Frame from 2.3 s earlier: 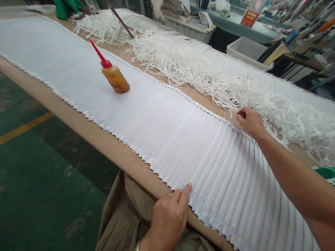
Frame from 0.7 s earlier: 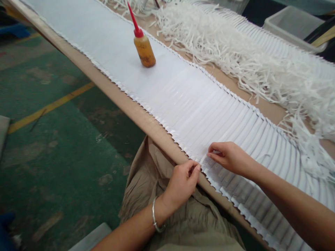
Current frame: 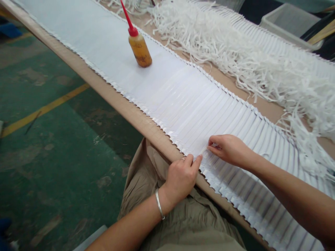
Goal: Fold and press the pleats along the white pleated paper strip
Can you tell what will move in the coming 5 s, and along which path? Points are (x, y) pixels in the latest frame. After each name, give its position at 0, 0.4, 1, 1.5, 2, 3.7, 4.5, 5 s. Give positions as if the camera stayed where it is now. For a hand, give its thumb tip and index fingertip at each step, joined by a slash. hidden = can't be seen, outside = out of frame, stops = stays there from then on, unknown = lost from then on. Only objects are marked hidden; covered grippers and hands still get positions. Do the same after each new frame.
thin white strip: (214, 146) (222, 133) (221, 130) (222, 129) (219, 129) hidden hidden hidden
thin white strip: hidden hidden hidden hidden hidden (293, 155) (262, 158) (213, 169)
left hand: (194, 166)/(200, 156) (193, 165)/(200, 156) (192, 165)/(200, 156) (189, 164)/(200, 156) (187, 165)/(198, 156) (200, 190)/(205, 183) (213, 160)/(210, 174) (192, 173)/(195, 178)
right hand: (209, 147)/(211, 150) (228, 126)/(229, 128) (228, 120)/(230, 121) (244, 105)/(243, 106) (239, 105)/(239, 106) (270, 168)/(265, 168) (289, 162)/(283, 161) (202, 173)/(205, 177)

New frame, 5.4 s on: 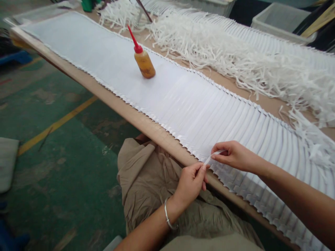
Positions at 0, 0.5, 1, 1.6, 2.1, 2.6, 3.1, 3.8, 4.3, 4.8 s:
thin white strip: (218, 153) (217, 141) (217, 139) (224, 123) (225, 122) (224, 123) (221, 124) hidden hidden hidden
thin white strip: (290, 179) (290, 179) (290, 179) (290, 179) (290, 179) (290, 179) (290, 179) (292, 176) (251, 171) (210, 166)
left hand: (207, 166)/(210, 172) (200, 165)/(203, 160) (200, 160)/(205, 152) (198, 160)/(205, 152) (197, 160)/(205, 152) (196, 160)/(205, 152) (196, 160)/(205, 151) (204, 165)/(207, 159) (222, 179)/(228, 166) (204, 170)/(205, 173)
right hand: (212, 157)/(213, 160) (214, 144)/(215, 146) (215, 142)/(215, 144) (228, 119)/(230, 120) (234, 110)/(236, 112) (241, 99)/(241, 101) (237, 100)/(237, 102) (289, 177)/(293, 176) unknown

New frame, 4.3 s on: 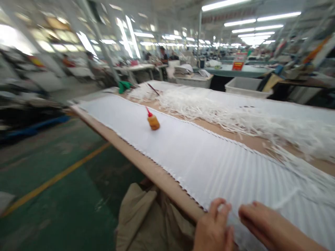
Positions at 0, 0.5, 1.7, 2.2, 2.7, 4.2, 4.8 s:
thin white strip: (253, 212) (211, 210) (207, 177) (212, 162) stops
left hand: (222, 221)/(225, 205) (205, 214)/(207, 219) (197, 201)/(201, 191) (196, 201)/(201, 191) (195, 201)/(201, 190) stops

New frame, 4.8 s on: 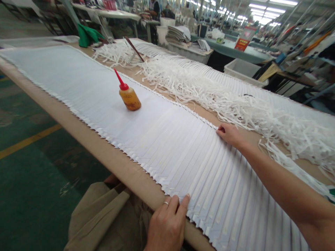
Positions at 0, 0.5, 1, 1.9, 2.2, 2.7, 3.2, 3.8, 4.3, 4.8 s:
thin white strip: hidden (240, 129) (252, 158) (207, 211) (200, 187) (197, 178) (202, 167) (204, 154) (202, 155) (201, 155)
right hand: (218, 132)/(218, 132) (237, 129)/(240, 133) (256, 172)/(256, 177) (200, 213)/(202, 217) (193, 192)/(195, 193) (192, 181)/(194, 182) (200, 169)/(203, 171) (209, 143)/(212, 144) (211, 140)/(214, 140) (214, 129)/(215, 131)

